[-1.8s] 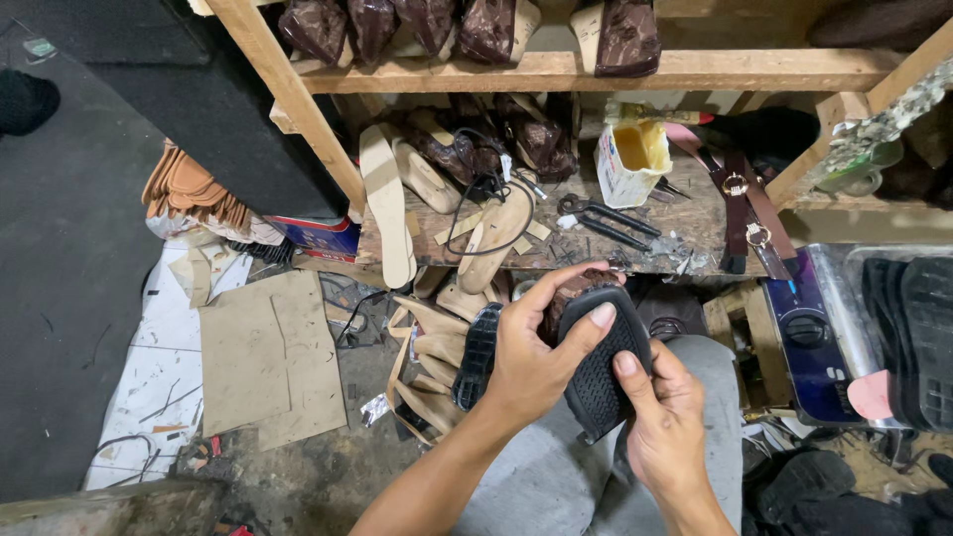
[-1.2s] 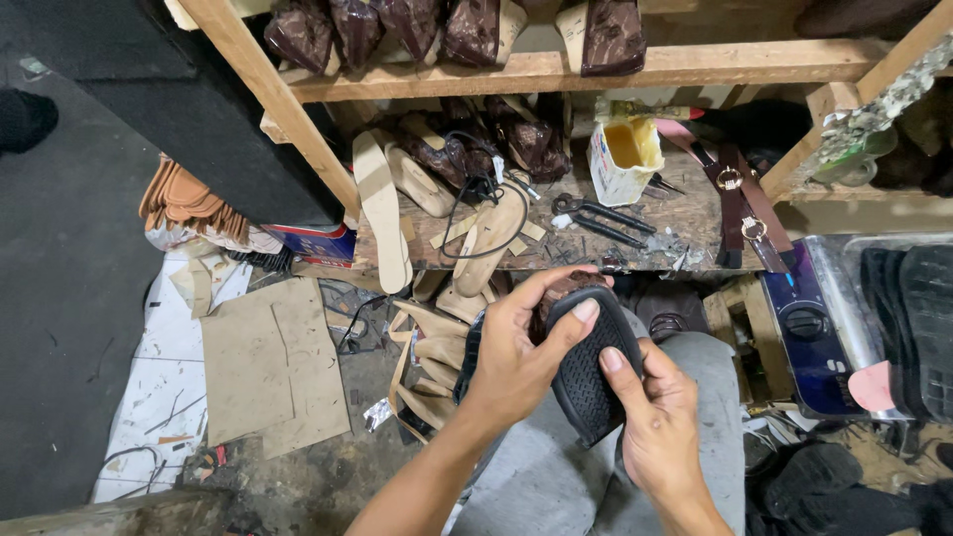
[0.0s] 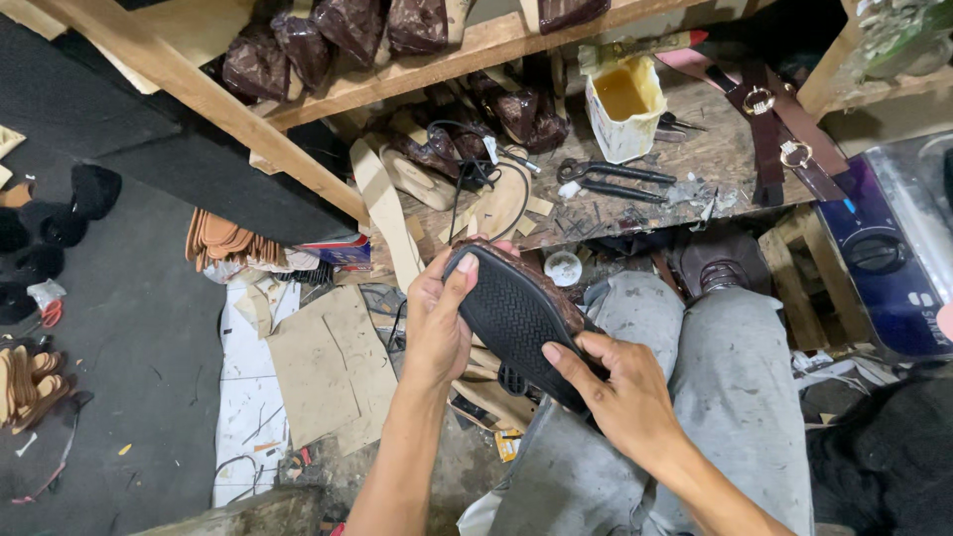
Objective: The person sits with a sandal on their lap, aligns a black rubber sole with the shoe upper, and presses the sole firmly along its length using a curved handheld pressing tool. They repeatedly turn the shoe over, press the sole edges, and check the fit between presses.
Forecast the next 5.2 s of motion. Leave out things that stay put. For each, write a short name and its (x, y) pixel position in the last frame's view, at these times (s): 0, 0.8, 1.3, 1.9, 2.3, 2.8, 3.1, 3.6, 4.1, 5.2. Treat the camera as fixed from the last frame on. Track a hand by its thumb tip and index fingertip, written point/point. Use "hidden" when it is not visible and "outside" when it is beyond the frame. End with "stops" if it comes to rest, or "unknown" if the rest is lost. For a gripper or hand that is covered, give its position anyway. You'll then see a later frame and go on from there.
brown lace shoe on a last with black rubber sole: (524, 325) (519, 323) (546, 309) (535, 318) (557, 357) (703, 484) (671, 499) (681, 460) (693, 429) (735, 488)
left hand: (471, 262)/(489, 244) (489, 281)/(485, 253) (487, 233)/(494, 230) (522, 303)/(494, 265) (528, 346)/(496, 293) outside/(585, 475) (645, 521)/(631, 465) (673, 441)/(662, 408) (680, 412)/(667, 387) outside/(794, 508)
right hand: (552, 350)/(575, 370) (544, 341)/(573, 365) (555, 309)/(563, 337) (547, 324)/(561, 354) (626, 446)/(634, 445) (763, 507)/(785, 474) (703, 515)/(751, 462) (700, 479)/(735, 426) (706, 457)/(743, 405) outside/(818, 524)

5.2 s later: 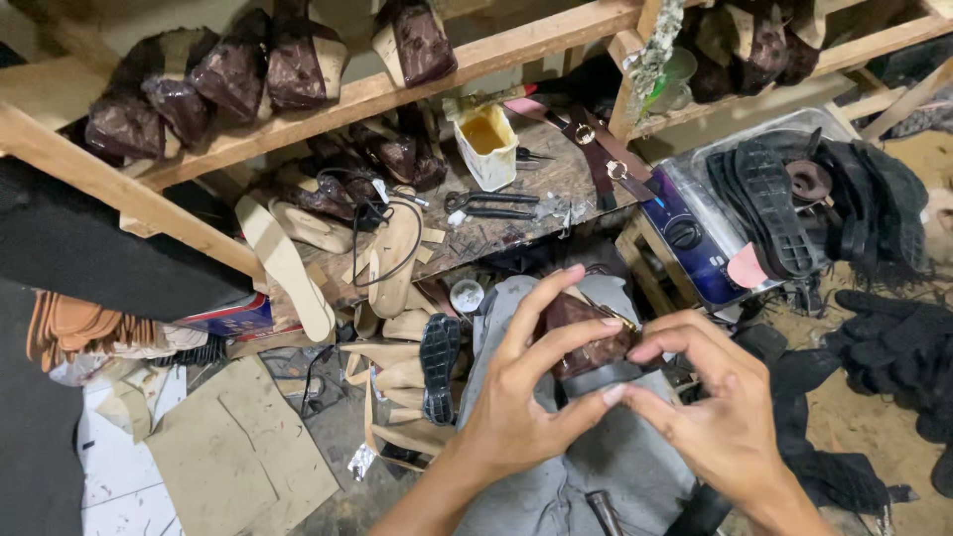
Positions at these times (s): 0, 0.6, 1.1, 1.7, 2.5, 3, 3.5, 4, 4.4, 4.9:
brown lace shoe on a last with black rubber sole: (593, 345) (553, 354) (518, 362) (499, 354) (522, 360) (542, 354) (558, 351) (566, 349) (575, 315) (554, 360)
left hand: (626, 401)/(615, 324) (556, 389)/(547, 338) (510, 388)/(494, 349) (493, 374)/(461, 343) (569, 374)/(563, 338) (611, 375)/(600, 330) (614, 364)/(609, 326) (624, 370)/(618, 319) (574, 339)/(548, 289) (555, 410)/(540, 355)
right hand: (624, 394)/(645, 359) (568, 398)/(594, 360) (536, 397)/(556, 343) (521, 371)/(533, 339) (585, 377)/(598, 347) (629, 373)/(636, 352) (633, 361)/(629, 325) (640, 355)/(631, 328) (585, 347)/(606, 282) (573, 405)/(581, 382)

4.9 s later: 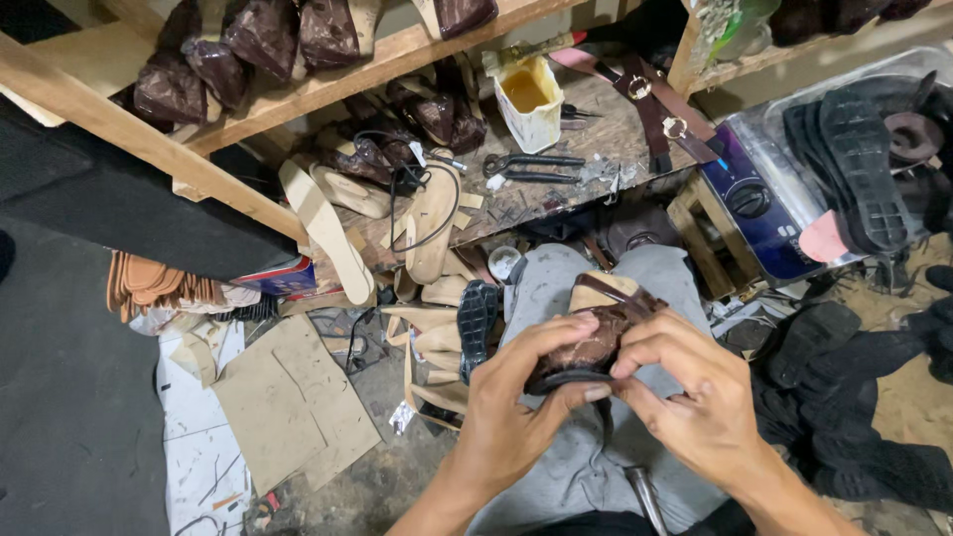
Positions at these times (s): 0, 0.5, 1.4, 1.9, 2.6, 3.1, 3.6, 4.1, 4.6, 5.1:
brown lace shoe on a last with black rubber sole: (596, 339) (580, 339) (568, 329) (579, 328) (575, 330) (576, 305) (558, 345) (606, 311) (614, 278) (550, 363)
left hand: (595, 392)/(582, 335) (560, 384)/(544, 338) (535, 378)/(519, 335) (567, 376)/(553, 329) (587, 363)/(570, 307) (610, 326)/(593, 283) (528, 393)/(507, 332) (579, 292)/(563, 285) (563, 234)/(565, 236) (473, 265)/(531, 235)
right hand: (614, 386)/(625, 364) (588, 386)/(602, 361) (551, 381)/(571, 351) (590, 375)/(601, 351) (618, 370)/(615, 294) (637, 326)/(634, 280) (627, 390)/(594, 310) (677, 360)/(646, 255) (673, 339)/(664, 218) (695, 487)/(675, 435)

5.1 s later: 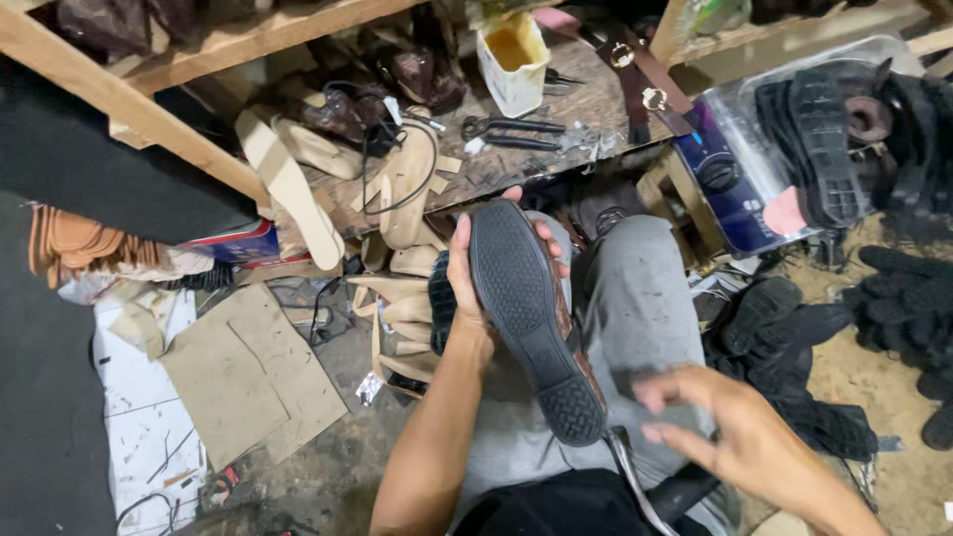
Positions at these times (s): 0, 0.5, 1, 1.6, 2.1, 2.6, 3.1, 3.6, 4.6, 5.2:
brown lace shoe on a last with black rubber sole: (533, 320) (544, 342) (567, 390) (579, 355) (588, 336) (590, 340) (589, 338) (588, 355) (627, 315) (617, 317)
curved metal cobbler's hammer with black handle: (663, 499) (670, 479) (689, 383) (698, 316) (698, 308) (697, 268) (696, 262) (690, 232) (800, 435) (822, 448)
left hand: (459, 221)/(517, 193) (493, 233)/(532, 225) (580, 272)/(606, 294) (577, 241)/(613, 286) (588, 230)/(624, 274) (590, 236)/(624, 279) (590, 235)/(623, 277) (593, 250)/(622, 286) (654, 218)/(692, 276) (658, 250)/(687, 312)
right hand: (663, 434)/(646, 388) (696, 500)/(673, 469) (672, 372)/(656, 352) (652, 326)/(641, 306) (667, 306)/(658, 301) (651, 287)/(645, 268) (662, 270)/(654, 261) (643, 264)/(635, 260) (732, 406)/(738, 372) (743, 432)/(738, 397)

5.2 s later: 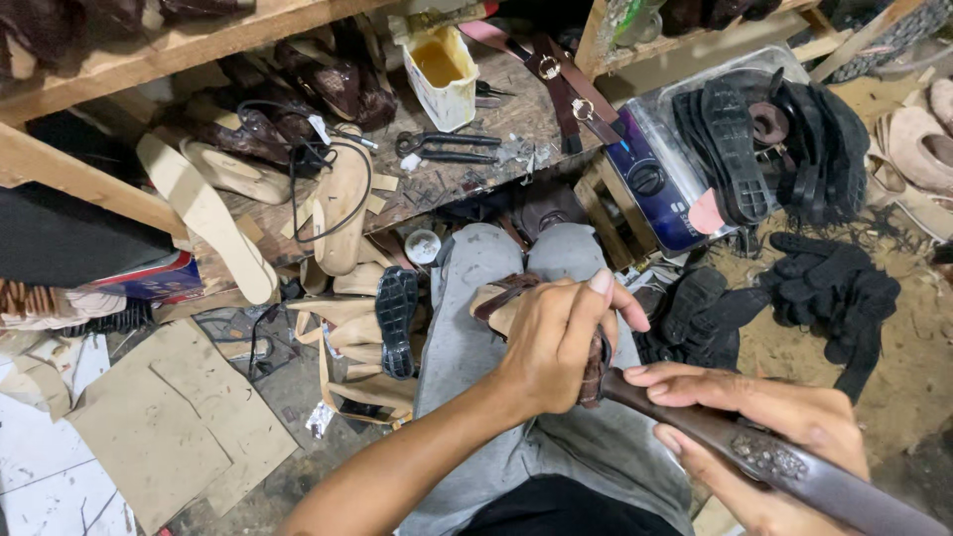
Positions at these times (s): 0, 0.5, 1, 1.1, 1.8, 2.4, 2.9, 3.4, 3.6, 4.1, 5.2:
brown lace shoe on a last with black rubber sole: (566, 342) (556, 360) (551, 353) (548, 351) (536, 395) (531, 376) (531, 362) (527, 354) (528, 354) (537, 362) (542, 354)
curved metal cobbler's hammer with black handle: (759, 451) (760, 457) (749, 458) (742, 440) (688, 491) (694, 518) (676, 460) (663, 426) (665, 418) (646, 356) (625, 303)
left hand: (600, 275)/(631, 330) (597, 314)/(622, 358) (592, 318)/(619, 361) (580, 313)/(616, 351) (537, 384)/(523, 348) (544, 392)/(531, 375) (543, 386)/(530, 360) (540, 381)/(524, 353) (543, 383)/(528, 357) (549, 392)/(522, 374) (557, 378)/(551, 354)
right hand: (690, 440)/(683, 407) (691, 454)/(684, 420) (677, 451)/(668, 409) (670, 446)/(657, 402) (679, 485)/(656, 450) (645, 512)/(635, 480) (643, 453)/(637, 438) (630, 426)/(625, 417) (624, 419)/(625, 407) (604, 365)/(608, 364) (586, 312)/(586, 298)

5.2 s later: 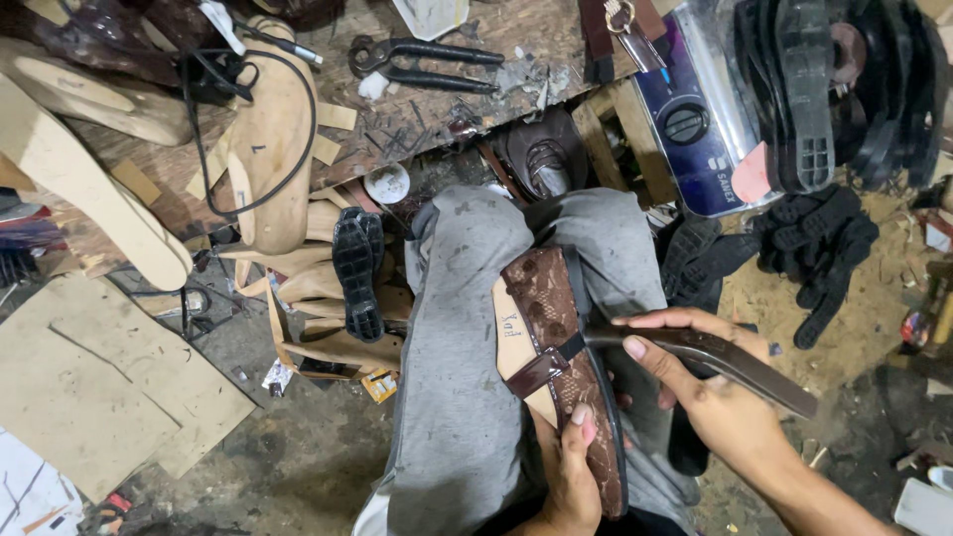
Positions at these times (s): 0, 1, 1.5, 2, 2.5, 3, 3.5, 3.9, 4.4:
brown lace shoe on a last with black rubber sole: (558, 369) (603, 474) (610, 364) (613, 365) (634, 360) (631, 360) (615, 467) (563, 442) (585, 448)
curved metal cobbler's hammer with black handle: (697, 354) outside outside outside outside outside outside (659, 507) (750, 516)
left hand: (581, 408)/(567, 366) (556, 521)/(562, 412) (419, 376)/(478, 322) (425, 361)/(471, 301) (534, 419)/(435, 306) (528, 404)/(433, 309) (523, 424)/(561, 378) (526, 441)/(541, 381) (573, 405)/(578, 348)
right hand: (633, 346)/(630, 323) (767, 417)/(715, 352) (722, 358)/(694, 329) (723, 357)/(696, 329) (745, 358)/(717, 326) (746, 360)/(719, 325) (743, 355)/(686, 323) (648, 523)/(611, 496) (692, 522)/(684, 484)

